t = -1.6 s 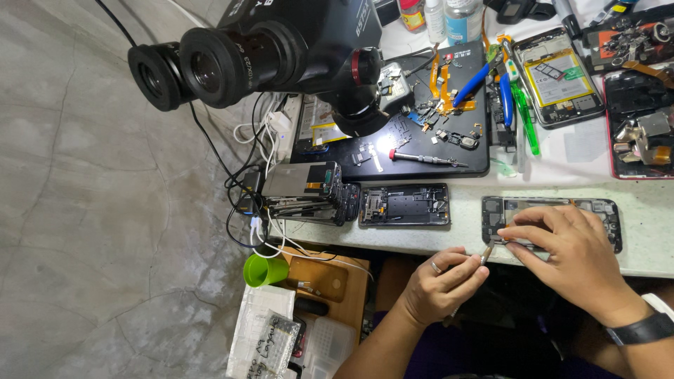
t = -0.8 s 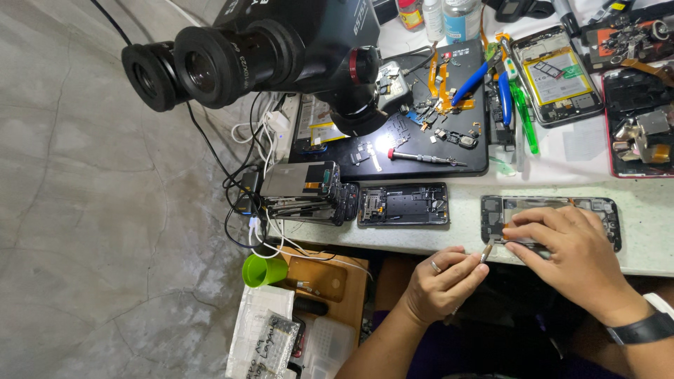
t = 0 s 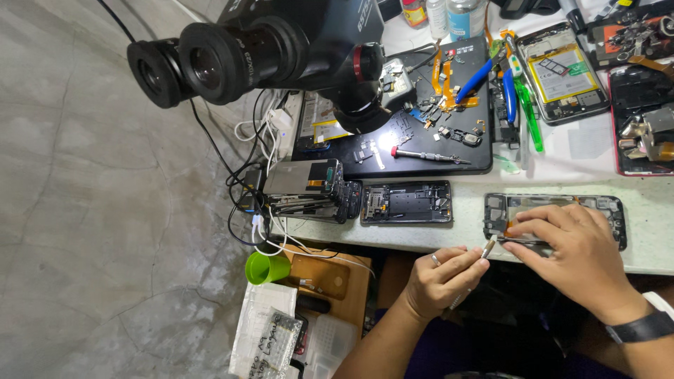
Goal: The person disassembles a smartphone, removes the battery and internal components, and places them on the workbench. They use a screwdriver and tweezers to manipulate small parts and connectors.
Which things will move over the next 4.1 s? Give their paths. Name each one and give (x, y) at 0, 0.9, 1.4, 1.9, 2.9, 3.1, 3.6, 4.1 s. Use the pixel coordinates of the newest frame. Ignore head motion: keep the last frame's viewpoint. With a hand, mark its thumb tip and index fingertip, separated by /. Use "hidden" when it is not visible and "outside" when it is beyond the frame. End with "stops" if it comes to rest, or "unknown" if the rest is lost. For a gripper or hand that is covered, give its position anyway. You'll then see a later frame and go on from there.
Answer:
small black phone circuit board: hidden (545, 199) (555, 199) (563, 205) (570, 208) stops
slim metal pry knife: (478, 264) (461, 233) (462, 199) (455, 174) (444, 133) (440, 142) (431, 145) (422, 149)
left hand: (480, 266)/(483, 261) (456, 229)/(471, 215) (472, 203)/(462, 198) (538, 144)/(552, 119) (411, 138)/(432, 131) (418, 143)/(430, 138) (447, 139)/(463, 135) (527, 127)/(545, 112)
right hand: (507, 247)/(515, 233) (572, 206)/(571, 206) (589, 201)/(581, 206) (596, 211)/(596, 208) (603, 217)/(608, 216) stops

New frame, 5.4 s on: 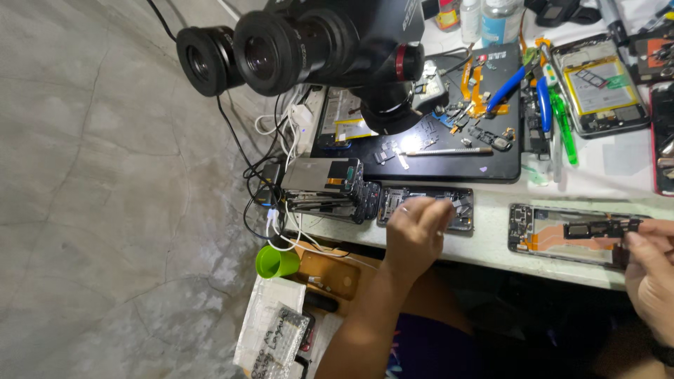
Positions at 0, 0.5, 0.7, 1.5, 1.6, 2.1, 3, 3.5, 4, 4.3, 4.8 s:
small black phone circuit board: (600, 228) (598, 226) (597, 228) (581, 224) (567, 223) (548, 215) (531, 213) (528, 211) (525, 214) (523, 214) (520, 211)
silver precision screwdriver with red cap: hidden hidden (475, 150) (478, 151) (481, 149) (522, 196) (503, 203) (503, 204) (499, 206) (497, 205) (491, 204)
left hand: (455, 211)/(450, 203) (454, 162)/(462, 152) (446, 147)/(463, 136) (451, 148)/(466, 139) (450, 147)/(469, 137) (495, 202)/(511, 190) (493, 220)/(508, 207) stops
right hand: (638, 244)/(636, 244) (635, 240)/(639, 238) (632, 237)/(635, 238) (614, 231)/(615, 231) (600, 230)/(599, 225) (563, 222)/(577, 192) (538, 212)/(541, 204) (533, 214)/(537, 203) (526, 208)/(528, 204) (528, 207)/(526, 206) (529, 206)/(525, 200)

